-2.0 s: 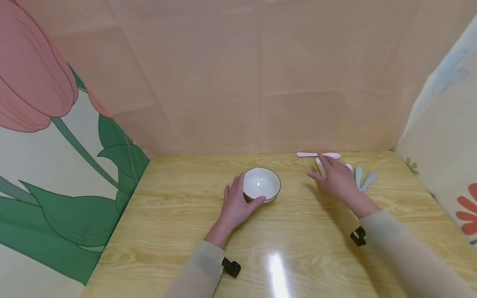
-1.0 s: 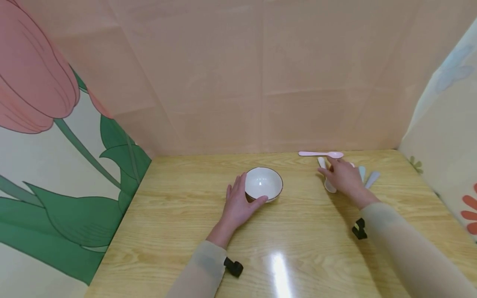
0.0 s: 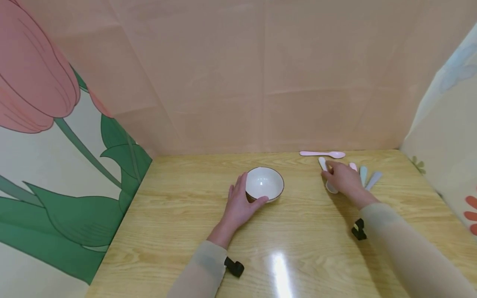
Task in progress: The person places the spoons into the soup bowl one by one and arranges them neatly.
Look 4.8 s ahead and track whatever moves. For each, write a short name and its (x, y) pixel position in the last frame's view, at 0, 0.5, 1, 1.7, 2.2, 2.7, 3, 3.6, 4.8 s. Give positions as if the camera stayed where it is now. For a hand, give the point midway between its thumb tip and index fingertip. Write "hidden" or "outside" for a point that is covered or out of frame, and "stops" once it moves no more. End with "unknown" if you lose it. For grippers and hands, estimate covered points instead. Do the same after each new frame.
white plastic spoon: (327, 175) (328, 175) (323, 172) (311, 168) (299, 165) (285, 164) (277, 165) (267, 169) (260, 176)
right hand: (334, 172) (334, 166) (328, 161) (317, 154) (305, 152) (291, 151) (284, 152) (273, 158) (265, 166)

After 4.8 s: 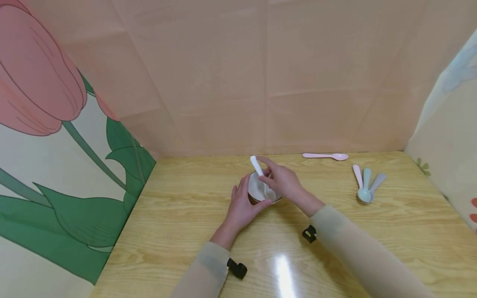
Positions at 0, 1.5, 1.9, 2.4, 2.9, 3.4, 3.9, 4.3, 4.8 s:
right hand: (267, 168) (270, 167) (284, 161) (306, 156) (321, 154) (326, 154) (327, 155) (326, 158) (325, 160)

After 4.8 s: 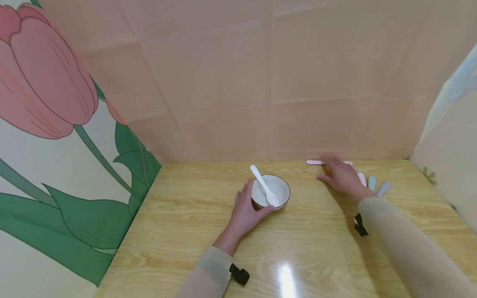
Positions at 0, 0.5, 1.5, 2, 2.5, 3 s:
light pink plastic spoon: (328, 163) (326, 167) (323, 175) (316, 174) (302, 169) (289, 169)
right hand: (328, 167) (329, 168) (329, 171) (320, 167) (308, 160) (296, 159)

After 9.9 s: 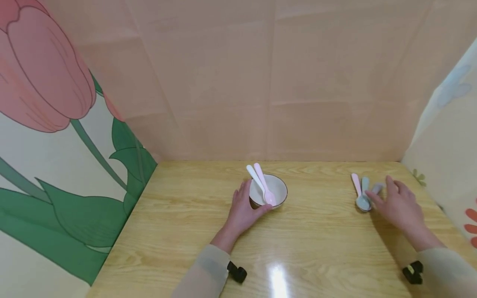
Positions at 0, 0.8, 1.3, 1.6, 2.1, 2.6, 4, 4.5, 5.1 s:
blue-gray plastic spoon: (373, 193) (373, 193) (373, 193) (373, 192) (373, 192) (373, 192) (378, 194) (375, 184) (355, 177)
right hand: (389, 183) (390, 185) (387, 189) (384, 190) (383, 188) (385, 190) (390, 181) (385, 168) (364, 162)

